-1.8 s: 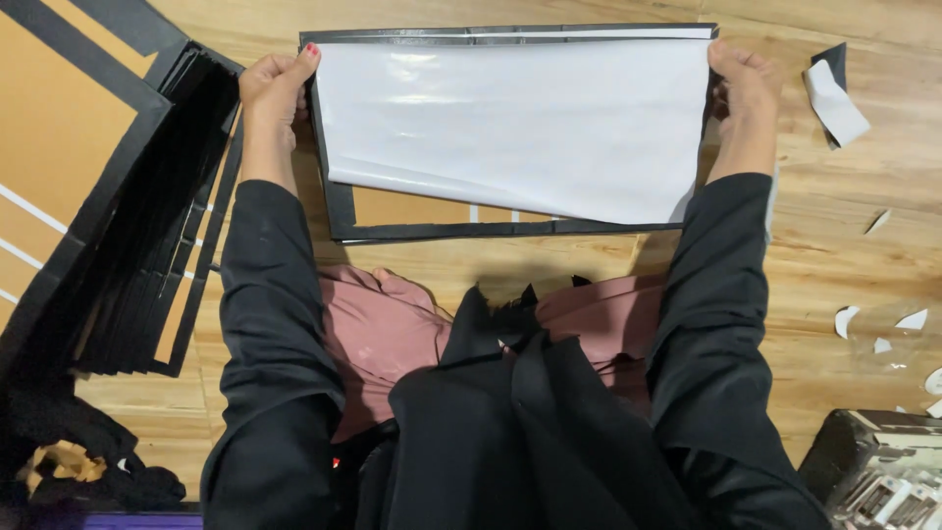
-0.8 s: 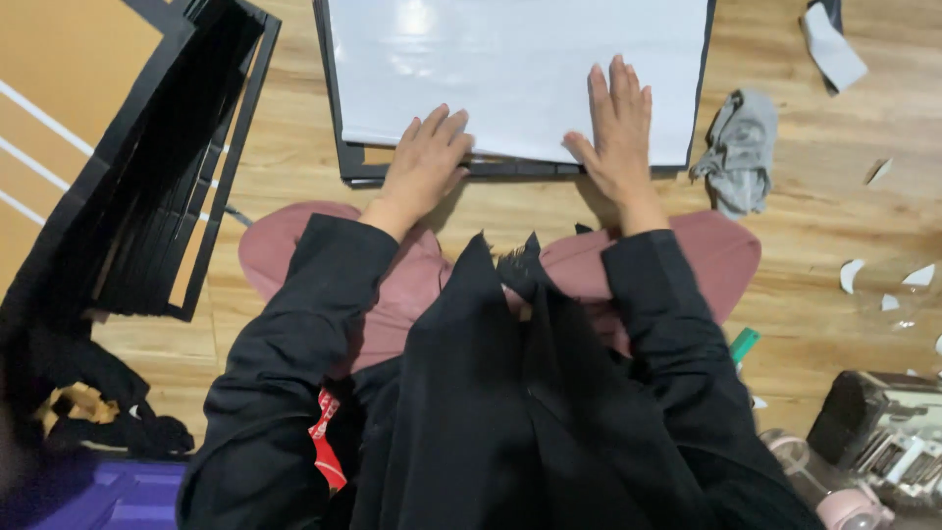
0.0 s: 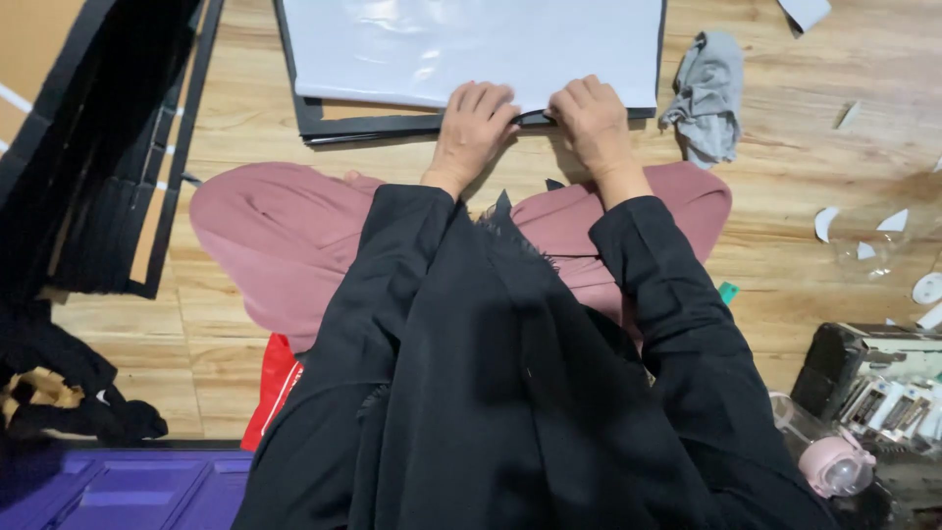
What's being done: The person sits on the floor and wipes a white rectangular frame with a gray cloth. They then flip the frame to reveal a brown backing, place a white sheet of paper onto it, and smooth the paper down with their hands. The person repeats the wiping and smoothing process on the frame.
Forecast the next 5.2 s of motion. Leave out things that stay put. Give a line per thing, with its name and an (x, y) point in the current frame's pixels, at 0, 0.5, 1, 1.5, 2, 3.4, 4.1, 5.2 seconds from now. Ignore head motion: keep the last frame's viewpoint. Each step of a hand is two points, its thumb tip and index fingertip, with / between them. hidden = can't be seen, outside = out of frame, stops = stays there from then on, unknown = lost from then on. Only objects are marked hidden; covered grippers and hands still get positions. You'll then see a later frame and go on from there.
black-edged brown board: (405, 115) (405, 115) (405, 115) (477, 45) (479, 50) (476, 15) stops
left hand: (517, 120)/(512, 110) (504, 106)/(511, 114) (440, 120)/(460, 86) (348, 133)/(366, 112) (343, 132)/(360, 129) outside (383, 59)/(323, 8) outside
right hand: (563, 101)/(559, 110) (554, 98)/(561, 113) (577, 110)/(559, 101) (608, 109)/(595, 96) (604, 127)/(599, 111) outside (595, 17)/outside outside

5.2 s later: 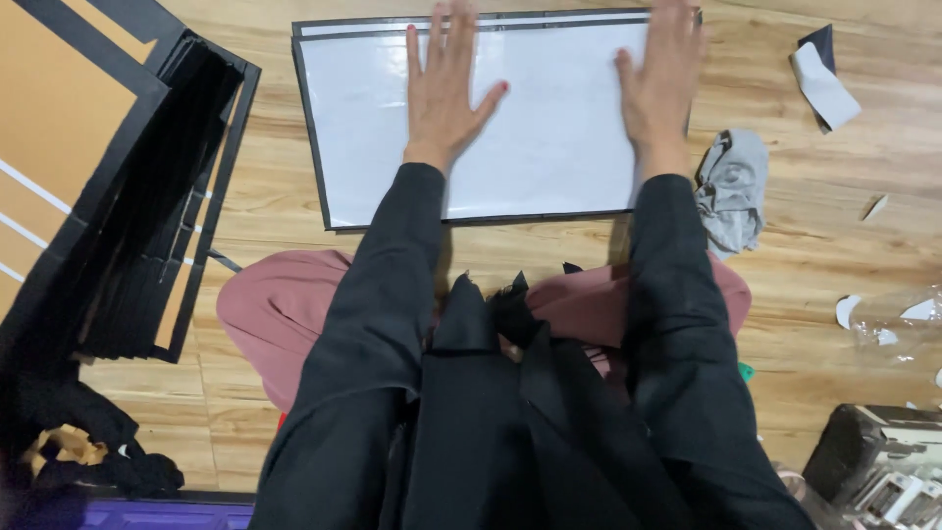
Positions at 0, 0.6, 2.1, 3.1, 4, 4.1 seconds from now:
gray cloth: (733, 190) (737, 177) hidden (294, 35) (572, 126) (449, 146)
left hand: (507, 80)/(473, 11) (404, 118)/(376, 62) (387, 125)/(354, 81) (392, 169)/(299, 97) (353, 156)/(309, 93) (356, 155)/(315, 93)
right hand: (621, 51)/outside (772, 171)/(768, 133) (589, 38)/outside (298, 97)/(280, 47) (564, 157)/(573, 121) (468, 172)/(459, 138)

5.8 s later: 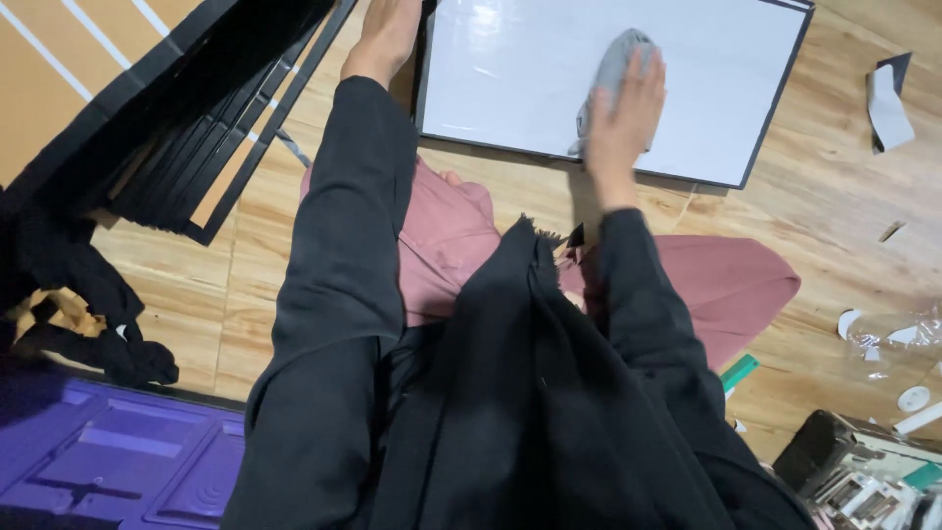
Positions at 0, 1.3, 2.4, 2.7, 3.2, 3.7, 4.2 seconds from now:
gray cloth: (615, 81) (595, 9) outside (625, 141) (694, 30) (785, 1) (663, 35)
right hand: (604, 89)/(636, 49) (587, 13)/(593, 1) (648, 1)/outside (632, 145)/(628, 137) (675, 35)/(688, 21) outside (685, 45)/(703, 23)

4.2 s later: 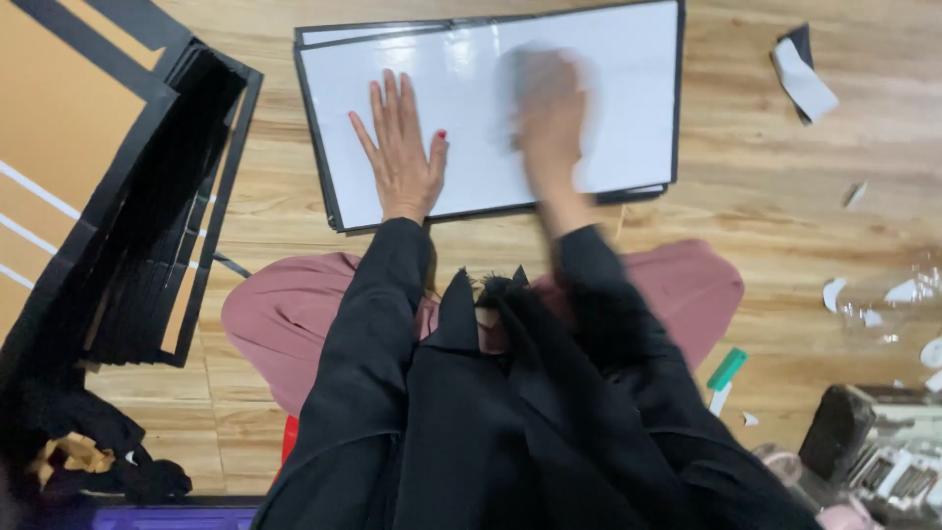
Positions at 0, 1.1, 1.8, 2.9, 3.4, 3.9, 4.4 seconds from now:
gray cloth: (530, 81) (528, 111) (713, 114) (455, 183) (361, 129) (345, 75) (293, 226)
left hand: (444, 129)/(403, 80) (441, 134)/(398, 80) (433, 139)/(389, 84) (458, 87)/(413, 70) (505, 74)/(397, 54) (510, 57)/(414, 26) (463, 39)/(408, 6)
right hand: (552, 86)/(565, 61) (532, 110)/(551, 88) (713, 117)/(747, 98) (463, 194)/(472, 154) (344, 139)/(355, 90) (299, 109)/(271, 61) (408, 263)/(402, 235)

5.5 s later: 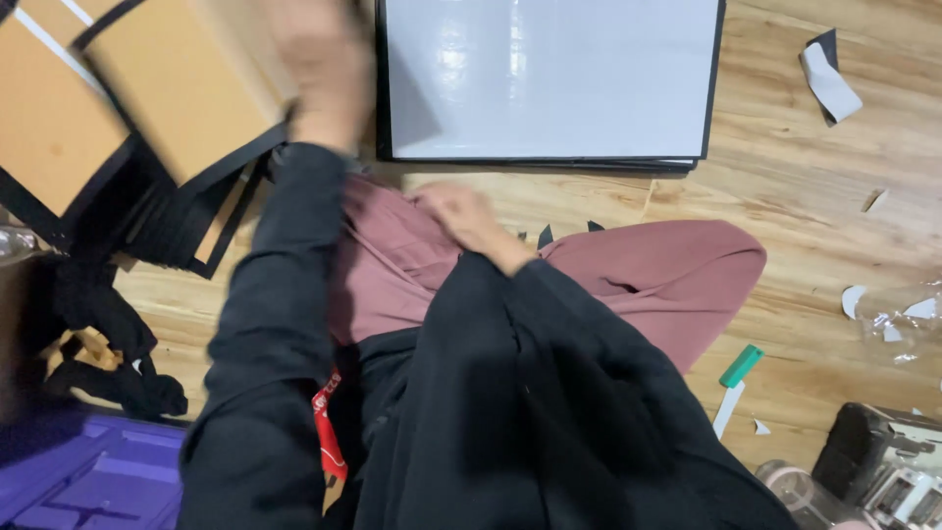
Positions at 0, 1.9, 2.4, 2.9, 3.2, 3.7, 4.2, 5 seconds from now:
black-edged brown board: (191, 74) (555, 53) stops
glossy white sheet: hidden hidden hidden outside (594, 56) (557, 114) (560, 98) (560, 77)
right hand: (432, 196)/(417, 198) (708, 72)/(733, 60) (691, 47)/outside (740, 39)/(748, 2) (701, 84)/(677, 77) (602, 178)/(608, 145) (634, 76)/(653, 43) (686, 31)/(711, 17)

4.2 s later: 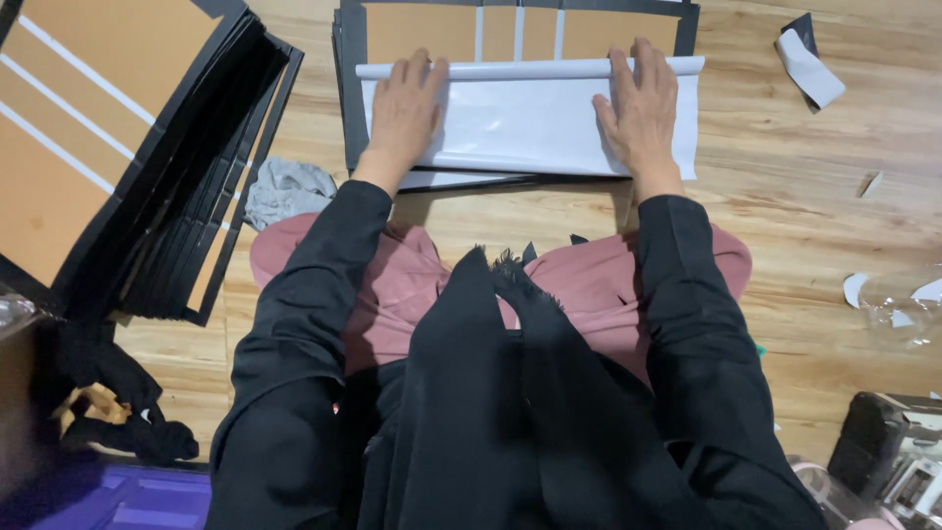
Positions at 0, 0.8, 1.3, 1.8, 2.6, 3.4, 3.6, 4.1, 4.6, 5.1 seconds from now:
glossy white sheet: (527, 118) (523, 98) (525, 107) (507, 120) (512, 75) stops
left hand: (433, 109)/(442, 61) (369, 31)/(366, 37) (360, 59)/(357, 65) (307, 33)/(310, 40) outside/(350, 13) (357, 1)/(346, 18) stops
right hand: (598, 89)/(615, 53) (647, 38)/(672, 21) (703, 30)/(709, 36) (722, 54)/(734, 45) (685, 12)/(686, 26) (681, 13)/(686, 29) (680, 12)/(687, 28) (679, 13)/(687, 25) (682, 22)/(700, 30) (677, 14)/(692, 32)

